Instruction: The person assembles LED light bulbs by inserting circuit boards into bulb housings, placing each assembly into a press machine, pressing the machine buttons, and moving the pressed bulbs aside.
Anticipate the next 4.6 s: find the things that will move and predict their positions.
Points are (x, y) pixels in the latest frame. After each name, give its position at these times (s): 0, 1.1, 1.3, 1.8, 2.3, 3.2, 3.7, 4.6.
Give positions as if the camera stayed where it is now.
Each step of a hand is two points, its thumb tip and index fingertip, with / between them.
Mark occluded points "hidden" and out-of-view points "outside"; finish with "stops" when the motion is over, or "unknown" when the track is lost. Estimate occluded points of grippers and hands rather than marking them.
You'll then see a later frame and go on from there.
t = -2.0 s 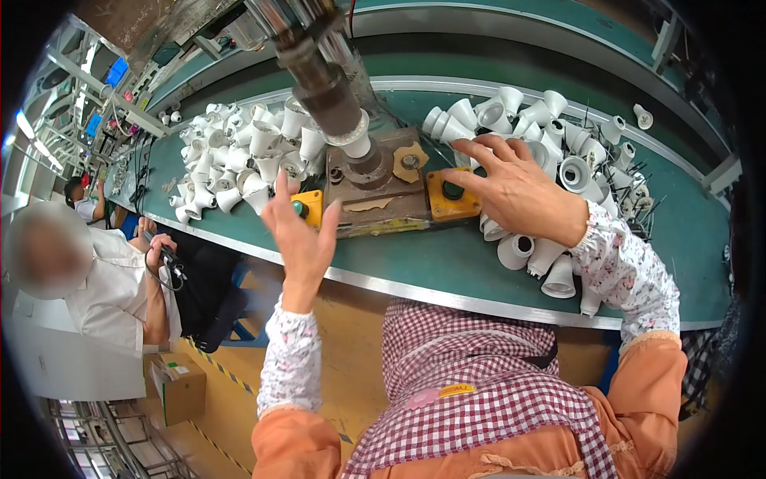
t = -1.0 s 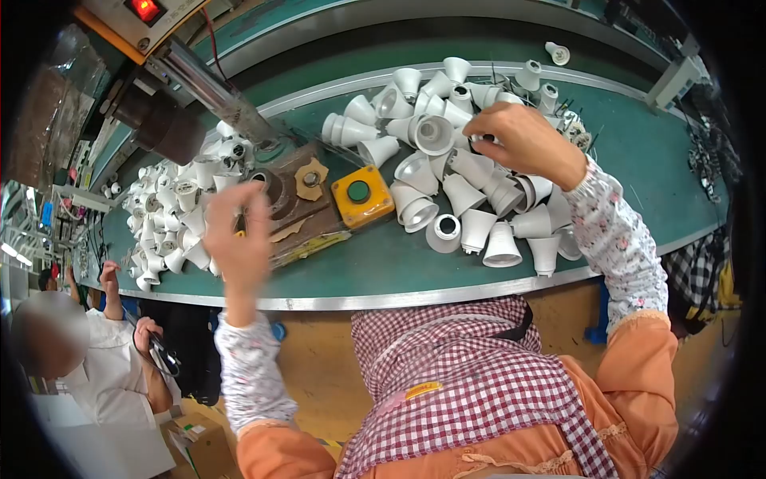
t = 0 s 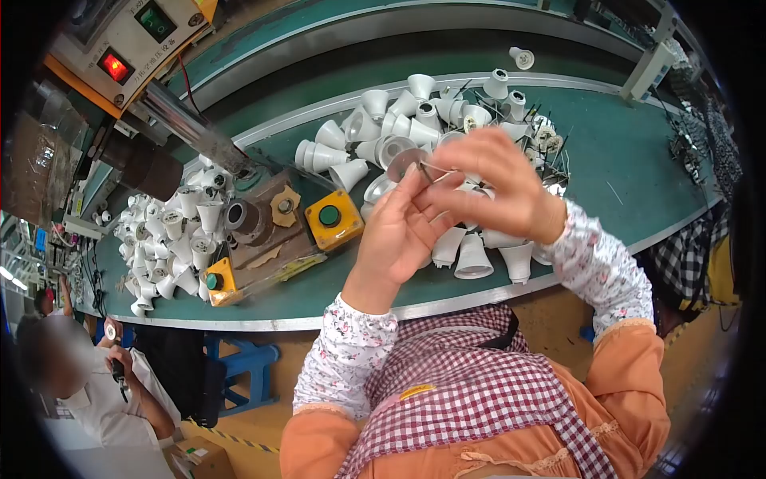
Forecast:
round LED circuit board with wires: (409, 166) (403, 216) (398, 215) (418, 227) (420, 229) (426, 229) (477, 188) (486, 146)
left hand: (407, 172)/(440, 168) (406, 217)/(404, 202) (402, 218)/(401, 202) (426, 233)/(439, 229) (424, 230)/(432, 235) (424, 231)/(428, 221) (423, 210)/(421, 202) (385, 168)/(377, 146)
right hand: (449, 196)/(442, 188) (418, 221)/(430, 212) (433, 213)/(427, 188) (435, 224)/(438, 212) (445, 224)/(453, 216) (442, 228)/(439, 209) (465, 212)/(450, 159) (487, 171)/(467, 127)

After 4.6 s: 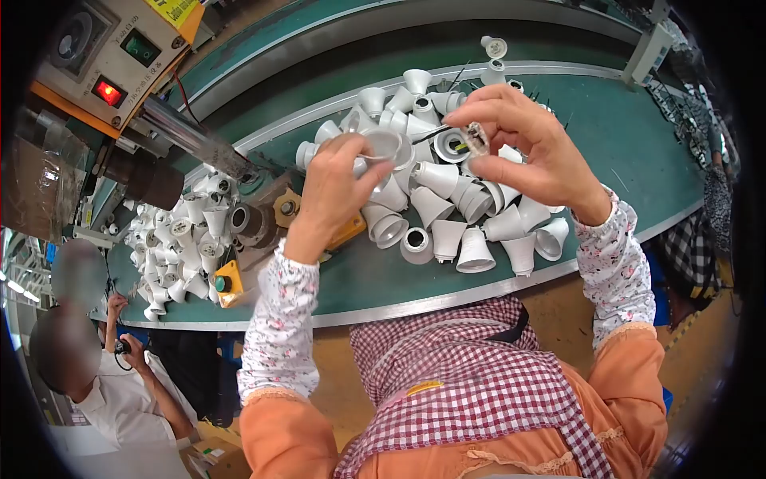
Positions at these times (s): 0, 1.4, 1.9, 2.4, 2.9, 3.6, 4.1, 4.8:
round LED circuit board with wires: (475, 139) (396, 220) (189, 225) (207, 206) (215, 207) hidden hidden hidden
white bulb housing: (379, 148) (394, 225) (204, 221) (216, 213) (220, 214) (220, 214) (171, 214) hidden
white bulb housing with LED board: (494, 47) (494, 47) (494, 47) (494, 47) (494, 47) (494, 47) (494, 47) (376, 42)
left hand: (381, 165)/(371, 144) (422, 241)/(392, 189) (191, 222)/(187, 204) (212, 205)/(210, 189) (191, 215)/(192, 197) (231, 296)/(219, 279) (191, 203)/(165, 194) (169, 225)/(150, 218)
right hand: (478, 164)/(453, 121) (415, 217)/(407, 199) (409, 195)/(400, 170) (393, 205)/(383, 187) (371, 219)/(334, 210) (371, 211)/(329, 210) (414, 82)/(391, 72) (371, 48)/(361, 42)

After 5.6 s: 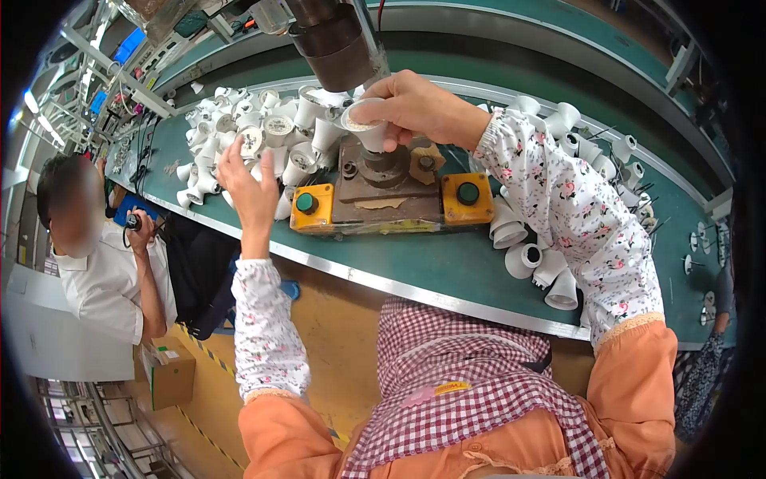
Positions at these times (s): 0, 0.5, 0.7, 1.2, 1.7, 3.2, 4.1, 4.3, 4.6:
white bulb housing with LED board: (366, 123) (371, 130) (371, 130) (371, 130) (297, 86) hidden hidden hidden hidden
left hand: (268, 153)/(241, 137) (321, 208)/(306, 182) (322, 225)/(310, 198) (329, 223)/(310, 196) (312, 99)/(286, 61) (504, 271)/(511, 264) (545, 244)/(546, 242) (546, 252)/(551, 260) (540, 257)/(550, 250)
right hand: (353, 117)/(359, 125) (390, 121)/(388, 99) (493, 212)/(464, 186) (501, 220)/(470, 192) (546, 160)/(528, 136) (604, 178)/(608, 172) (556, 248)/(549, 220) (554, 233)/(550, 232) (565, 229)/(562, 226)

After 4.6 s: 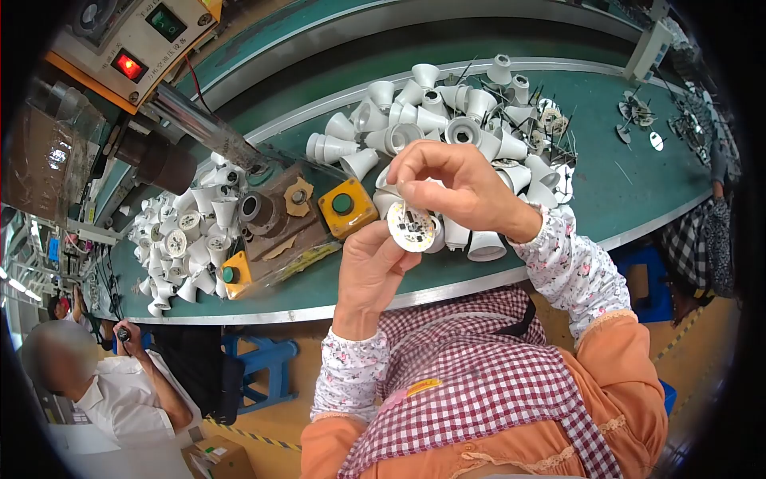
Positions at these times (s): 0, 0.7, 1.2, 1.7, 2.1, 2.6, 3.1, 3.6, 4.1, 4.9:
round LED circuit board with wires: (412, 226) (398, 218) (422, 213) (456, 134) (407, 184) (395, 213) (389, 222) (193, 214) (228, 188) (234, 193)
white bulb housing: hidden hidden (393, 200) (392, 168) (382, 211) (394, 217) (387, 226) (207, 213) (231, 195) (237, 200)
left hand: (397, 234)/(410, 221) (401, 233)/(395, 216) (416, 227)/(410, 217) (399, 177)/(389, 173) (400, 224)/(361, 179) (412, 230)/(373, 184) (411, 238)/(380, 194) (193, 222)/(186, 201) (227, 191)/(226, 176) (239, 289)/(227, 270)
right hand: (404, 195)/(404, 194) (415, 234)/(416, 216) (429, 228)/(412, 192) (460, 155)/(439, 108) (414, 209)/(399, 165) (408, 227)/(394, 187) (403, 221)/(400, 201) (389, 207)/(381, 184) (398, 196)/(390, 175) (381, 196)/(346, 200)

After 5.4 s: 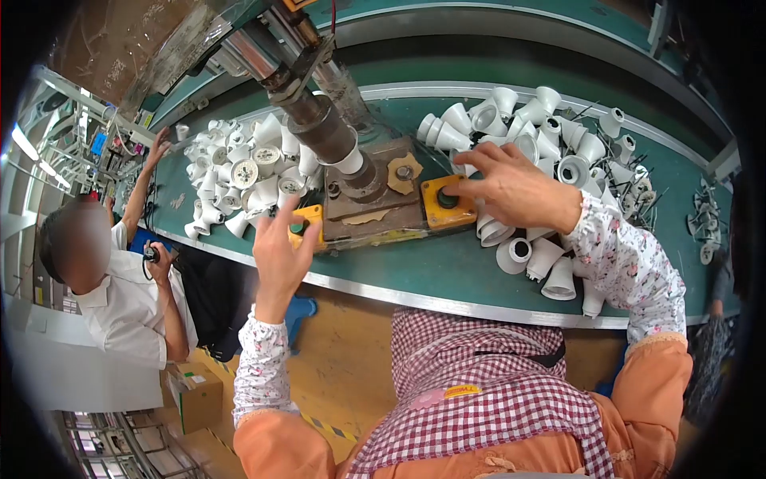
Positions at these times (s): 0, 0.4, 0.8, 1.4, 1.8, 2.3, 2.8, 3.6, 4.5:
white bulb housing: (345, 157) (234, 129) hidden hidden hidden hidden hidden hidden hidden
round LED circuit board with wires: hidden hidden (573, 103) (484, 185) (489, 205) (499, 218) (513, 224) (576, 168) (525, 216)
white bulb housing: (468, 160) (468, 160) (468, 160) (468, 160) (468, 160) (468, 160) (468, 160) (474, 161) (506, 219)
left hand: (313, 230)/(294, 199) (258, 135)/(235, 113) (303, 141)/(297, 125) (488, 195)/(498, 184) (491, 226)/(502, 206) (509, 247)/(504, 208) (523, 251)/(513, 228) (465, 153)/(449, 151) (529, 243)/(512, 182)
right hand: (488, 196)/(452, 186) (606, 82)/(597, 71) (588, 97)/(592, 96) (520, 228)/(536, 205) (525, 214)/(524, 204) (531, 238)/(527, 222) (528, 240)/(528, 171) (580, 193)/(582, 150) (533, 244)/(539, 198)

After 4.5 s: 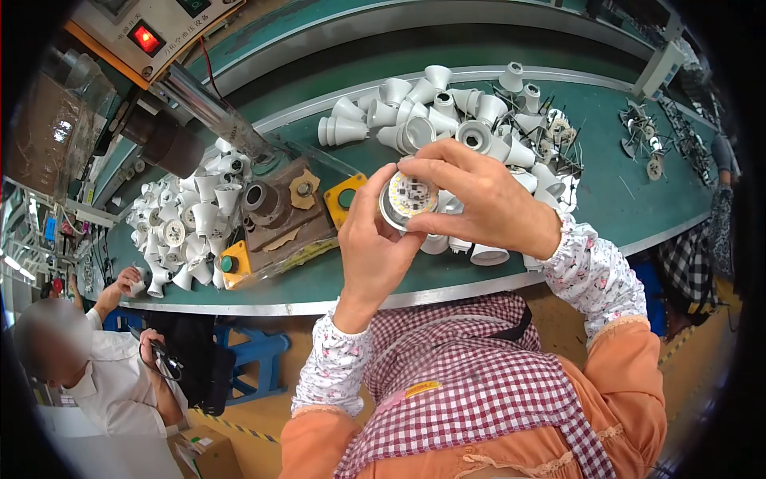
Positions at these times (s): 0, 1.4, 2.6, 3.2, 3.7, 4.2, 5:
round LED circuit board with wires: (413, 194) (209, 188) (239, 181) (235, 175) hidden hidden hidden
white bulb housing: (403, 204) (220, 188) (245, 187) (239, 179) hidden hidden hidden
left hand: (428, 219)/(389, 165) (206, 189)/(205, 164) (241, 278)/(230, 261) (250, 180)/(204, 157) (162, 187)/(152, 183) (408, 235)/(406, 208) (441, 197)/(440, 177)
right hand: (420, 218)/(408, 171) (402, 179)/(394, 159) (389, 198)/(350, 193) (400, 221)/(378, 204) (440, 193)/(425, 173) (450, 191)/(449, 186) (496, 101)/(493, 99)

